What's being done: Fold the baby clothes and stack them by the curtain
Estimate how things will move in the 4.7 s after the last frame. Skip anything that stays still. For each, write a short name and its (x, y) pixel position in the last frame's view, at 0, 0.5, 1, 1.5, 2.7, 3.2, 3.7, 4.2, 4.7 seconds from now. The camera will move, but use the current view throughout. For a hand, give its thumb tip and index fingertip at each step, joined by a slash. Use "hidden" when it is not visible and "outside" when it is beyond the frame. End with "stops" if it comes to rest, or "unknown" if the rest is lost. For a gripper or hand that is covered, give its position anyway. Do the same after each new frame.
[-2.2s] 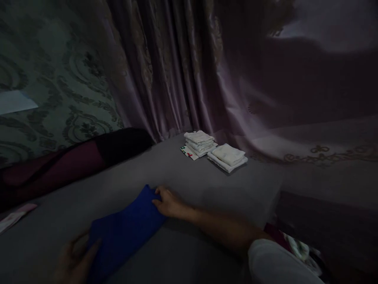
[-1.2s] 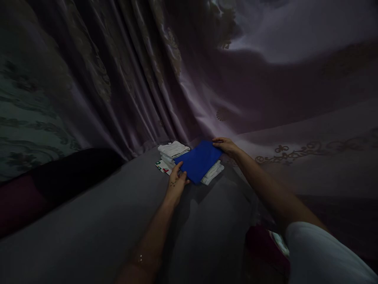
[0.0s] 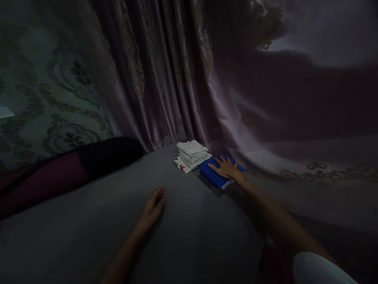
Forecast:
left hand: (165, 198)/(164, 189) (84, 240)/(84, 230) outside/(18, 276) outside (27, 247)/(17, 253) (71, 239)/(86, 244) (33, 257)/(71, 251) (25, 273)/(44, 261) (1, 280)/(4, 279)

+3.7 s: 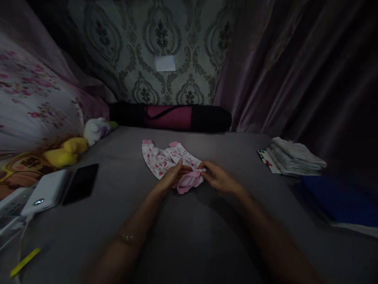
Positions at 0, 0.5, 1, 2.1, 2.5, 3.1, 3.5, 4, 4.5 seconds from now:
pink and white patterned baby shirt: (174, 166) (185, 164) (189, 164) (199, 146) (195, 131) (196, 142) (198, 131) (201, 132) (191, 133)
left hand: (182, 160)/(191, 170) (181, 165)/(182, 166) (175, 161)/(173, 162) (168, 59)/(163, 71) (173, 80)/(169, 87) (186, 84)/(179, 89) (173, 74)/(169, 80) (167, 68)/(167, 76) unknown
right hand: (202, 174)/(199, 172) (212, 159)/(211, 159) (215, 162)/(213, 157) (296, 64)/(278, 78) (250, 87)/(243, 92) (232, 94)/(233, 111) (245, 85)/(239, 92) (277, 70)/(266, 72) unknown

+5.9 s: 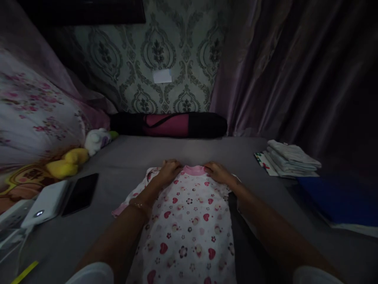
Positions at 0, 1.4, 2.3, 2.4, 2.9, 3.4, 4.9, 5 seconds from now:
pink and white patterned baby shirt: (188, 225) (187, 194) (185, 193) (180, 191) (181, 186) (183, 186) (186, 187) (186, 187)
left hand: (182, 169)/(182, 169) (179, 153)/(179, 154) (143, 176)/(139, 177) (144, 186)/(137, 185) (125, 189)/(126, 191) (113, 162)/(110, 164) (123, 155)/(124, 153) (134, 155)/(136, 153)
right hand: (206, 170)/(203, 169) (197, 154)/(200, 154) (183, 160)/(179, 159) (174, 162)/(171, 162) (164, 160)/(168, 158) (164, 160)/(168, 156) (160, 163)/(162, 156) (160, 163)/(162, 156)

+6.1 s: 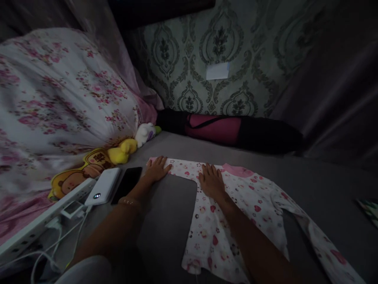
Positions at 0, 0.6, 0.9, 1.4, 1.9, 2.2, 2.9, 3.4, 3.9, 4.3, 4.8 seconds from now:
pink and white patterned baby shirt: (235, 221) (235, 221) (235, 221) (235, 221) (240, 225) (244, 227) (246, 227) (252, 229) (234, 220) stops
left hand: (169, 166)/(167, 158) (168, 169)/(168, 170) unknown
right hand: (201, 174)/(203, 165) (216, 169)/(216, 161) (303, 206)/(297, 211) (363, 276)/outside outside outside outside outside outside (355, 222)/(346, 219) (302, 191)/(293, 186)

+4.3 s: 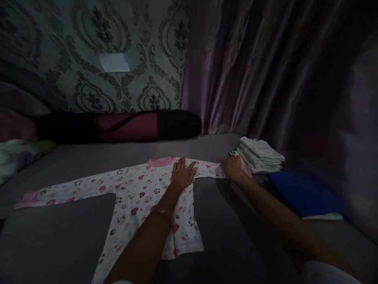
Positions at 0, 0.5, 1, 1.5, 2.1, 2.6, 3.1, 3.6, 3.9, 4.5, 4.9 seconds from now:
left hand: (195, 170)/(194, 162) (196, 170)/(190, 160) (196, 171)/(190, 160) (196, 171)/(190, 161) (133, 200)/(134, 188) outside/(93, 262) (93, 277)/(99, 265) (77, 283)/(93, 248) (59, 283)/(78, 244) outside/(85, 245) (63, 281)/(76, 244)
right hand: (224, 165)/(223, 165) (202, 158)/(199, 156) (200, 171)/(201, 163) (226, 174)/(227, 166) (221, 186)/(217, 181) (194, 255)/(192, 223) (197, 236)/(194, 218) (202, 235)/(198, 217) (205, 240)/(196, 221) (206, 245)/(200, 235) (206, 236)/(200, 221)

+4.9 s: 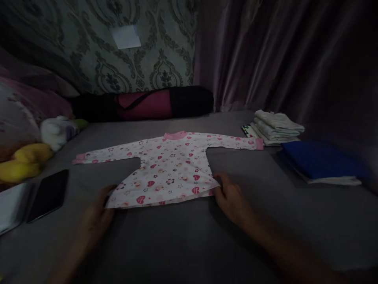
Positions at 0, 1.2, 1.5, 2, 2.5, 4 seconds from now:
left hand: (115, 204)/(118, 187) (116, 209)/(122, 203) (175, 160)/(179, 161) (207, 149)/(207, 145) (211, 150)/(207, 143) (133, 185)/(127, 190)
right hand: (218, 187)/(213, 178) (224, 198)/(221, 200) (212, 177)/(219, 186) (211, 183)/(211, 178) (217, 194)/(212, 192) (214, 196)/(214, 191)

